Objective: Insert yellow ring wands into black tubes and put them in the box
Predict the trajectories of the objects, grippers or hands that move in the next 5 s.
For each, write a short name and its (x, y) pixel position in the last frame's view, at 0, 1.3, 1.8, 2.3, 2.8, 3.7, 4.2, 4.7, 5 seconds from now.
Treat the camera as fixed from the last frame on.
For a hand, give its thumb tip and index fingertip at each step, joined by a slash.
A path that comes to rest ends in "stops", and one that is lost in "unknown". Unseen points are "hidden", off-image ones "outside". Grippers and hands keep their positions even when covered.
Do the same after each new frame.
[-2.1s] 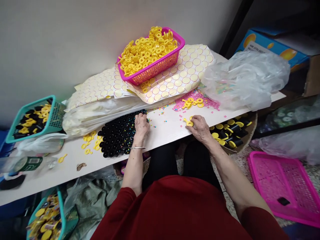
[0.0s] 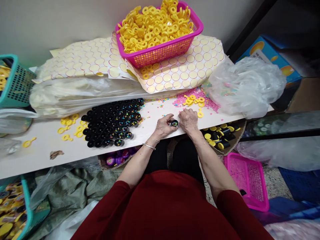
yellow ring wand: (200, 114) (200, 114) (200, 114) (203, 112) (202, 112) (192, 113) (183, 118) (176, 123) (178, 123)
left hand: (177, 128)/(175, 115) (177, 127)/(176, 117) (177, 127)/(177, 124) (177, 129)/(177, 122) (177, 128)/(176, 121) (177, 128)/(177, 121) (178, 128)/(178, 123) (174, 124)/(177, 120) (175, 120)/(178, 123)
right hand: (179, 115)/(178, 116) (175, 121)/(175, 123) (174, 122)/(174, 124) (193, 117)/(192, 118) (193, 116)/(191, 119) (190, 115)/(192, 113) (180, 120)/(183, 117) (174, 124)/(176, 122) (175, 121)/(176, 122)

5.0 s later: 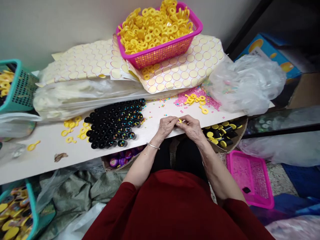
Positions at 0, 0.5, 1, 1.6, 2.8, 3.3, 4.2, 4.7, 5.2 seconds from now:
black tube: (178, 123) (178, 126) (177, 124) (179, 125) (206, 153) (216, 132) hidden hidden hidden
yellow ring wand: (180, 121) (179, 122) (179, 120) (183, 122) (212, 156) (221, 134) hidden hidden hidden
left hand: (177, 119)/(180, 122) (179, 117)/(179, 121) (177, 117)/(178, 119) (185, 127)/(182, 122) (212, 160)/(207, 157) (208, 144)/(209, 133) (139, 110)/(140, 110) (138, 110)/(139, 106) (138, 110)/(140, 106)
right hand: (178, 120)/(178, 121) (179, 115)/(177, 120) (179, 118)/(178, 117) (185, 125)/(183, 119) (207, 161)/(200, 147) (214, 133)/(215, 129) (209, 112)/(209, 109) (197, 111)/(200, 110) (187, 114)/(185, 114)

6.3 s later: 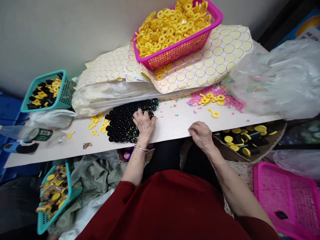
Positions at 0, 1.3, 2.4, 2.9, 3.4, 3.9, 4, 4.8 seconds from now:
yellow ring wand: (214, 114) (214, 114) (212, 111) (214, 120) (215, 119) (202, 123) (202, 122) (187, 124)
left hand: (154, 117)/(149, 115) (188, 130)/(189, 124) (190, 130)/(189, 123) (190, 131)/(190, 125) (190, 131)/(190, 125) (190, 131)/(190, 125) (191, 131)/(189, 125) (188, 129)/(188, 130)
right hand: (190, 128)/(189, 130) (189, 125)/(187, 127) (208, 112)/(210, 111) (215, 115)/(216, 114) (211, 118)/(215, 119) (201, 125)/(203, 122) (201, 124)/(203, 121) (187, 127)/(186, 124)

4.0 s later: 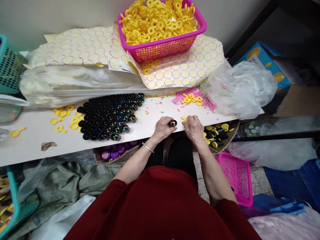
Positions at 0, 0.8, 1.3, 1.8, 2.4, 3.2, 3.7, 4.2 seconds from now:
black tube: (173, 123) (172, 123) (174, 124) (174, 127) (175, 131) (185, 154) (191, 154) hidden
yellow ring wand: (185, 119) (172, 121) (174, 121) (174, 123) (177, 128) (187, 156) (195, 156) hidden
left hand: (175, 128)/(174, 122) (172, 126)/(173, 127) (178, 117)/(172, 124) (175, 117)/(174, 123) (182, 135)/(180, 130) (187, 165)/(188, 156) (194, 164)/(194, 157) (189, 146)/(188, 141)
right hand: (184, 121)/(185, 119) (172, 123)/(172, 121) (173, 122)/(173, 119) (176, 118)/(174, 120) (180, 127)/(181, 127) (185, 156)/(183, 149) (191, 160)/(184, 149) unknown

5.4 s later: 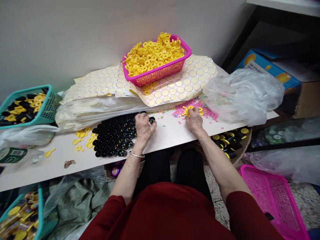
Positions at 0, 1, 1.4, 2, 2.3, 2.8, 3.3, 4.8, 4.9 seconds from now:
black tube: (152, 120) (171, 132) stops
yellow ring wand: hidden hidden hidden hidden hidden hidden (186, 114) (171, 131) (171, 131)
left hand: (155, 123)/(152, 122) (175, 134)/(171, 132) (175, 135)/(172, 132) (174, 134)/(174, 133) (174, 135)/(173, 133) (174, 134)/(173, 133) (175, 135)/(173, 133) (166, 133)/(169, 129) (165, 131)/(169, 129)
right hand: (188, 116)/(187, 111) (183, 125)/(183, 127) (184, 125)/(183, 126) (172, 130)/(171, 132) (172, 131)/(172, 134) (174, 128)/(174, 130) (186, 116)/(189, 115) (170, 133)/(170, 130) (170, 133)/(170, 131)

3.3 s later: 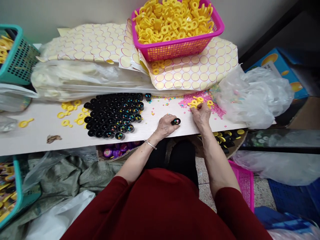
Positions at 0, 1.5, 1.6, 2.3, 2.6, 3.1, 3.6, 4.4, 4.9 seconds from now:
black tube: (176, 121) (177, 122) (176, 122) (178, 122) (178, 124) (179, 124) (191, 158) (199, 172) (230, 137)
yellow ring wand: (194, 105) (176, 120) (176, 120) (177, 119) (178, 120) (179, 121) (193, 156) (200, 173) (229, 135)
left hand: (178, 125)/(177, 122) (169, 121)/(175, 117) (170, 119)/(174, 117) (182, 116)/(176, 118) (182, 115)/(177, 117) (185, 123)/(181, 122) (196, 168)/(197, 155) (200, 180)/(202, 178) (186, 124)/(185, 122)
right hand: (193, 106)/(196, 106) (176, 122)/(175, 119) (175, 122)/(175, 120) (182, 112)/(178, 119) (180, 113)/(178, 119) (183, 117)/(183, 121) (197, 146)/(193, 150) (196, 177)/(193, 161) (223, 131)/(231, 129)

